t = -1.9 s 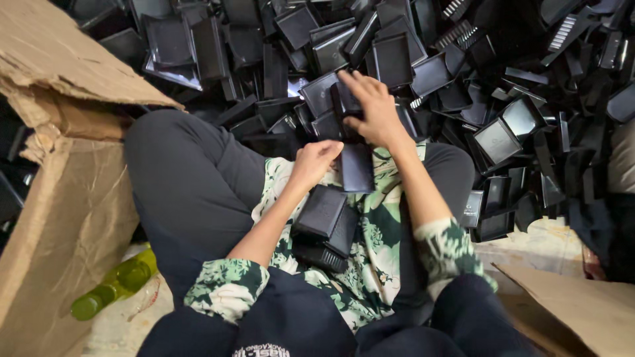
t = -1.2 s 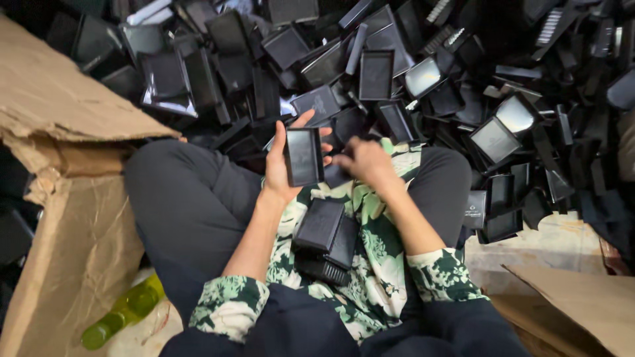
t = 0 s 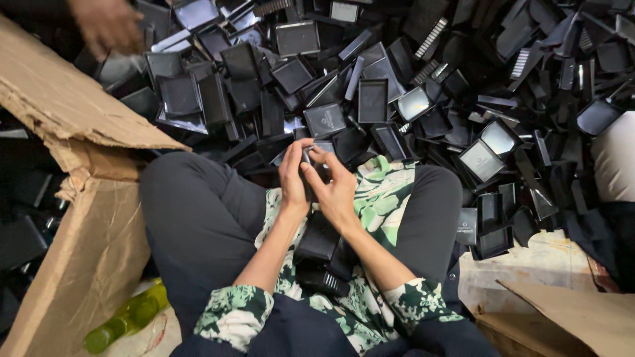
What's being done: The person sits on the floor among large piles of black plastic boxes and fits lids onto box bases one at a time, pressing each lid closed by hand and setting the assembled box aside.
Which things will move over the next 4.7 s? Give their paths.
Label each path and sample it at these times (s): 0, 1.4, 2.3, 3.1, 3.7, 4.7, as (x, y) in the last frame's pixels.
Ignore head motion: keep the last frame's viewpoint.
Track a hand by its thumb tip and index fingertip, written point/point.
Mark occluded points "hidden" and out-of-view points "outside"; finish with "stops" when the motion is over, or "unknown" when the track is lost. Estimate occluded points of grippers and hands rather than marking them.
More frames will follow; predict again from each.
black plastic lid: (317, 167) (315, 167) (295, 171) (304, 153) (318, 165) (301, 198)
black ribbed box base: (308, 171) (301, 171) (283, 176) (304, 151) (318, 158) (298, 197)
left hand: (294, 146)/(310, 145) (282, 159)/(292, 148) (257, 156)/(280, 149) (272, 149)/(281, 140) (301, 162)/(295, 153) (301, 215)/(292, 181)
right hand: (306, 166)/(314, 157) (327, 176)/(324, 173) (283, 179)/(287, 151) (333, 161)/(322, 144) (332, 172)/(337, 153) (336, 196)/(342, 182)

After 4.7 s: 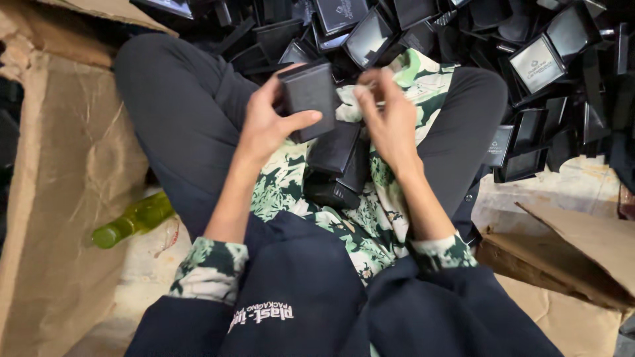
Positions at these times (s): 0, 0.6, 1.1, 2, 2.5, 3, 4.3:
black plastic lid: (311, 99) (255, 149) hidden hidden hidden hidden hidden
black ribbed box base: (307, 99) (252, 149) hidden hidden hidden hidden hidden
closed black plastic box: (333, 148) (301, 137) hidden hidden hidden hidden hidden
closed black plastic box: (354, 169) (354, 169) (350, 189) (393, 109) hidden hidden hidden
closed black ribbed box: (330, 193) (330, 193) (330, 193) (322, 147) hidden hidden hidden
left hand: (310, 120)/(300, 80) (273, 178)/(249, 100) unknown
right hand: (351, 98)/(359, 83) (351, 133)/(336, 112) (351, 211)/(338, 174) (386, 106)/(401, 84) (347, 87)/(334, 81) unknown

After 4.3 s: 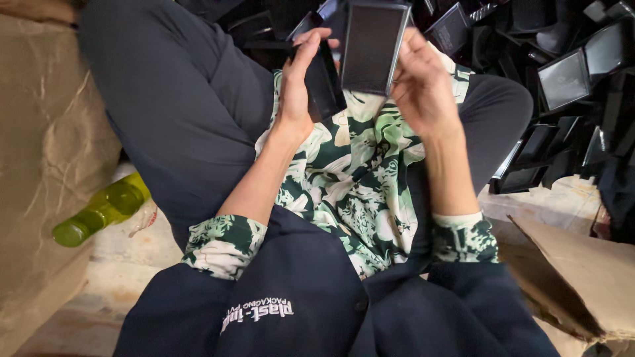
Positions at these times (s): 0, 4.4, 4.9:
black ribbed box base: (321, 81) (328, 182) (328, 182)
black plastic lid: (374, 48) (326, 186) (326, 186)
black plastic lid: hidden (507, 4) outside
left hand: (311, 38)/(328, 33) outside outside
right hand: (399, 42)/(397, 49) outside (390, 13)/outside

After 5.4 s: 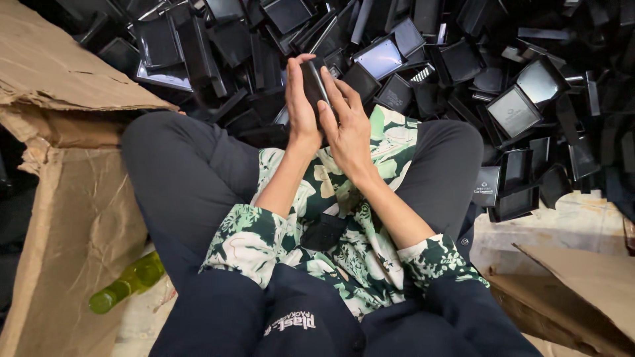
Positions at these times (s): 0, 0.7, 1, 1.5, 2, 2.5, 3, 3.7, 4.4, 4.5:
black ribbed box base: (312, 87) (311, 92) (302, 102) (342, 87) (339, 169) (336, 212) stops
black plastic lid: (319, 85) (318, 89) (308, 100) (341, 97) (341, 169) (339, 210) stops
black ribbed box base: hidden hidden hidden hidden hidden (424, 88) (375, 125) (312, 114) (298, 121) (298, 122)
black plastic lid: hidden hidden hidden hidden hidden hidden hidden (371, 91) (349, 91) (314, 115)
left hand: (289, 63)/(312, 60) (289, 67)/(314, 61) (277, 69)/(302, 68) (317, 87)/(319, 72) (335, 155)/(339, 148) (329, 129)/(335, 131) (323, 118)/(345, 129) (295, 96)/(317, 85) (259, 90)/(295, 81) (265, 91)/(298, 84)
right hand: (321, 104)/(326, 72) (323, 104)/(326, 74) (306, 131)/(314, 87) (342, 104)/(355, 90) (399, 92)/(384, 83) (428, 84)/(414, 77) (401, 119)/(406, 117) (374, 114)/(382, 116) (351, 97)/(356, 74) (326, 124)/(329, 97)

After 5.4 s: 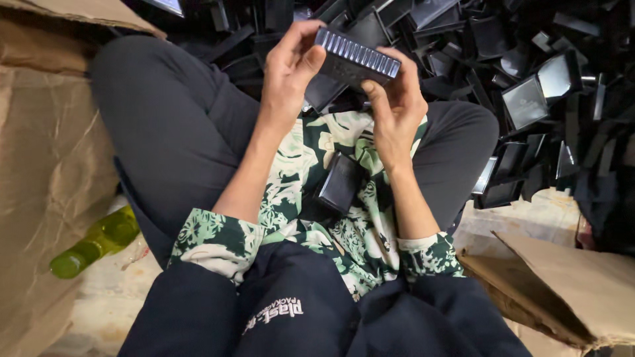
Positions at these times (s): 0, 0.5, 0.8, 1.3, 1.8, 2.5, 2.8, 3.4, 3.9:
black ribbed box base: (357, 56) (309, 202) (305, 200) stops
black plastic lid: (352, 68) (305, 204) (297, 202) stops
black ribbed box base: hidden (325, 80) (325, 80) (328, 89) (333, 81) (328, 65) (334, 92) (322, 92) (315, 101)
black plastic lid: hidden hidden (366, 55) (378, 77) (361, 98) (366, 127) (360, 76) (342, 89) (323, 99)
left hand: (319, 47)/(324, 32) (344, 161)/(351, 164) (316, 73)/(313, 77) (325, 77)/(325, 64) (319, 69)/(328, 60) (264, 23)/outside (288, 37)/(314, 8) (291, 44)/(332, 43) (287, 49)/(319, 63)
right hand: (362, 81)/(381, 52) (381, 61)/(381, 17) (378, 55)/(387, 31) (384, 74)/(393, 62) (359, 79)/(357, 82) (376, 120)/(373, 97) (372, 88)/(371, 66) (348, 103)/(355, 69) (308, 128)/(324, 74)

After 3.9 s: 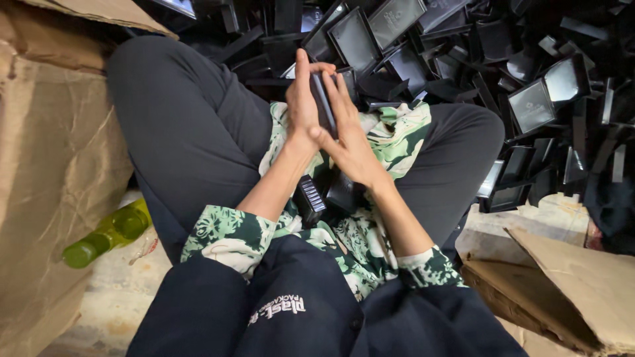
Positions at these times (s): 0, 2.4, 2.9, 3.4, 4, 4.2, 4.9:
black ribbed box base: (321, 102) (341, 216) stops
black plastic lid: (328, 100) (343, 213) stops
black ribbed box base: hidden hidden (364, 11) (339, 46) (301, 60) (309, 67) (321, 76)
black plastic lid: hidden hidden hidden hidden (331, 42) (342, 38) (349, 64)
left hand: (295, 51)/(326, 65) (351, 106)/(349, 105) (320, 57)/(325, 61) (322, 50)/(311, 33) (301, 34)/outside (305, 38)/(308, 16) (312, 42)/(326, 36)

